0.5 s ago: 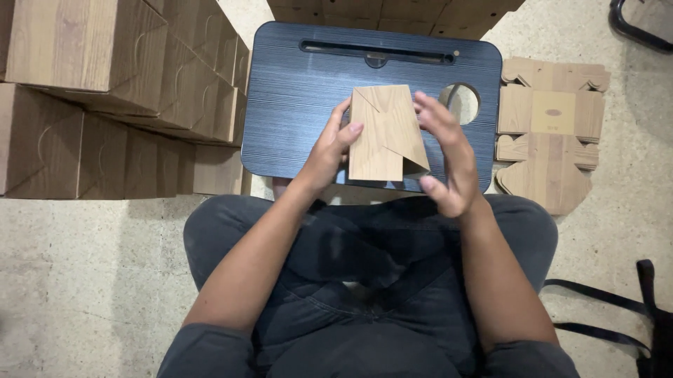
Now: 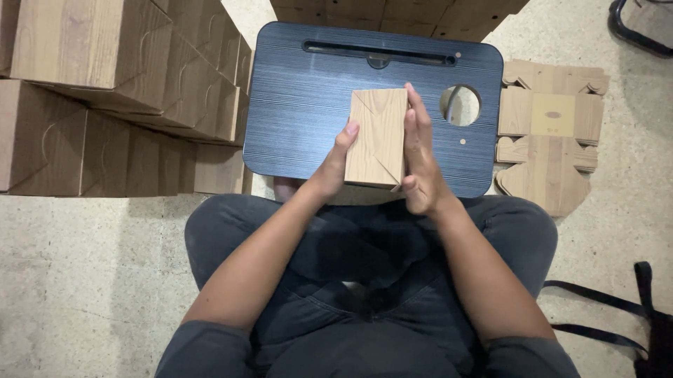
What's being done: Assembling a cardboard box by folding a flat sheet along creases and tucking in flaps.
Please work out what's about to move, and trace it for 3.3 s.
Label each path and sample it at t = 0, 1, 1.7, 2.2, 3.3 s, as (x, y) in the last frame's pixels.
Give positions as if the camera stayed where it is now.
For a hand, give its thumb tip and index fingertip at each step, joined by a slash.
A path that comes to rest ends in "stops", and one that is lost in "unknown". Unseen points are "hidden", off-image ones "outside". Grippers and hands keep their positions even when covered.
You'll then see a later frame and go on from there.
wood-grain cardboard box: (376, 141) (387, 148) (387, 147) (389, 149) (396, 157)
left hand: (363, 124)/(379, 103) (374, 142)/(361, 83) (368, 141)/(354, 80) (373, 145)/(358, 79) (377, 156)/(364, 90)
right hand: (409, 183)/(408, 108) (406, 150)/(409, 92) (410, 150)/(411, 95) (426, 152)/(413, 96) (431, 146)/(425, 92)

